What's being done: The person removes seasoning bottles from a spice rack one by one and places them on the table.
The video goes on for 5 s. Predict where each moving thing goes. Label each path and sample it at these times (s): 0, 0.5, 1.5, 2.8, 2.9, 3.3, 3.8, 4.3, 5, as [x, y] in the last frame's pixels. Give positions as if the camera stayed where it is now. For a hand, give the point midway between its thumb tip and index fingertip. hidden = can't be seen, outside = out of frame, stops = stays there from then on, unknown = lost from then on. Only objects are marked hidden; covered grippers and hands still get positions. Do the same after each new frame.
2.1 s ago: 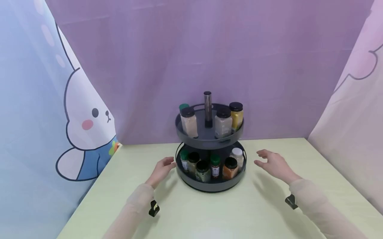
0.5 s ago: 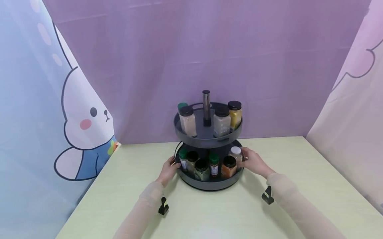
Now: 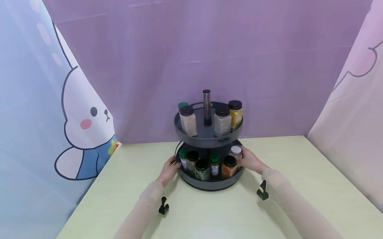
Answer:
white-lidded seasoning jar: [236, 156] [235, 156] [236, 154] [240, 148] [241, 148] [243, 148] [250, 147] [256, 148] [263, 148]
right hand: [234, 155] [234, 157] [236, 155] [237, 147] [238, 147] [241, 146] [247, 145] [253, 145] [260, 147]

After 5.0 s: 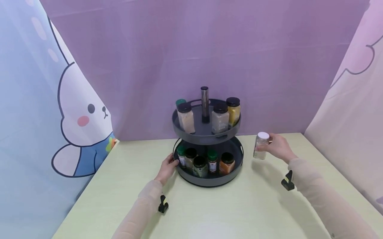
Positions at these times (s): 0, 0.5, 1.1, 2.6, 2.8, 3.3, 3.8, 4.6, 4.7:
white-lidded seasoning jar: [261, 145] [265, 148] [271, 150] [281, 156] [282, 155] [282, 156] stops
right hand: [258, 144] [262, 146] [268, 148] [279, 154] [280, 153] [281, 155] stops

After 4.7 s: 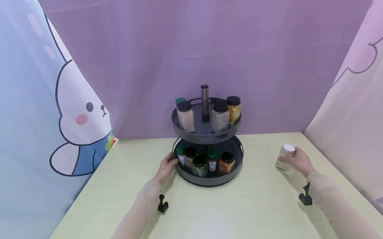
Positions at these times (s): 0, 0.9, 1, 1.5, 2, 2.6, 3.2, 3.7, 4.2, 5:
right hand: [283, 154] [284, 143] [282, 142] [276, 138] [267, 139] [255, 143] [242, 149] [232, 155] [226, 160] [222, 162]

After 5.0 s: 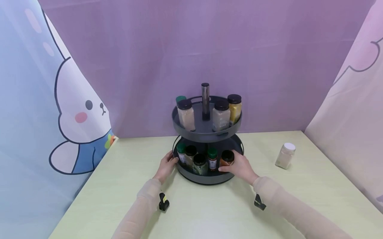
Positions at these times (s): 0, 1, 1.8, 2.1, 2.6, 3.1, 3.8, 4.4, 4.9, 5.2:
black-lidded jar of orange spice: [227, 161] [227, 161] [227, 158] [229, 157] [232, 153] [238, 152] [250, 153] [259, 155] [268, 158] [273, 159]
right hand: [222, 161] [222, 160] [223, 159] [224, 155] [227, 151] [233, 150] [245, 151] [255, 153] [263, 155] [268, 158]

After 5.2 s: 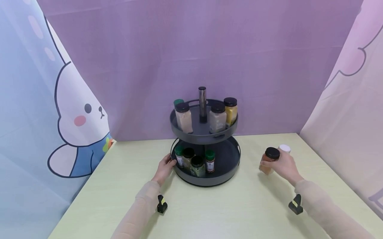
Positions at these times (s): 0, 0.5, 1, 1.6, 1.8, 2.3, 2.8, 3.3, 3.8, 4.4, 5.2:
black-lidded jar of orange spice: [269, 161] [275, 163] [281, 166] [288, 169] [290, 169] stops
right hand: [264, 159] [270, 162] [276, 164] [282, 166] [284, 167] [288, 168] [288, 168] [287, 168] [287, 167] [288, 167] [293, 152]

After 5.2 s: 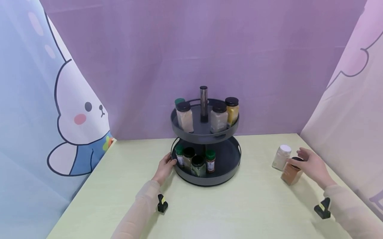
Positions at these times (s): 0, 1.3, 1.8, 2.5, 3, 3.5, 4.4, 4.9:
green-capped bottle with red and white label: [210, 161] [210, 161] [210, 161] [210, 161] [210, 161] [211, 161] [213, 158] [223, 153]
right hand: [294, 153] [254, 149] [233, 150] [215, 156] [209, 157] [206, 159] [209, 155] [220, 149]

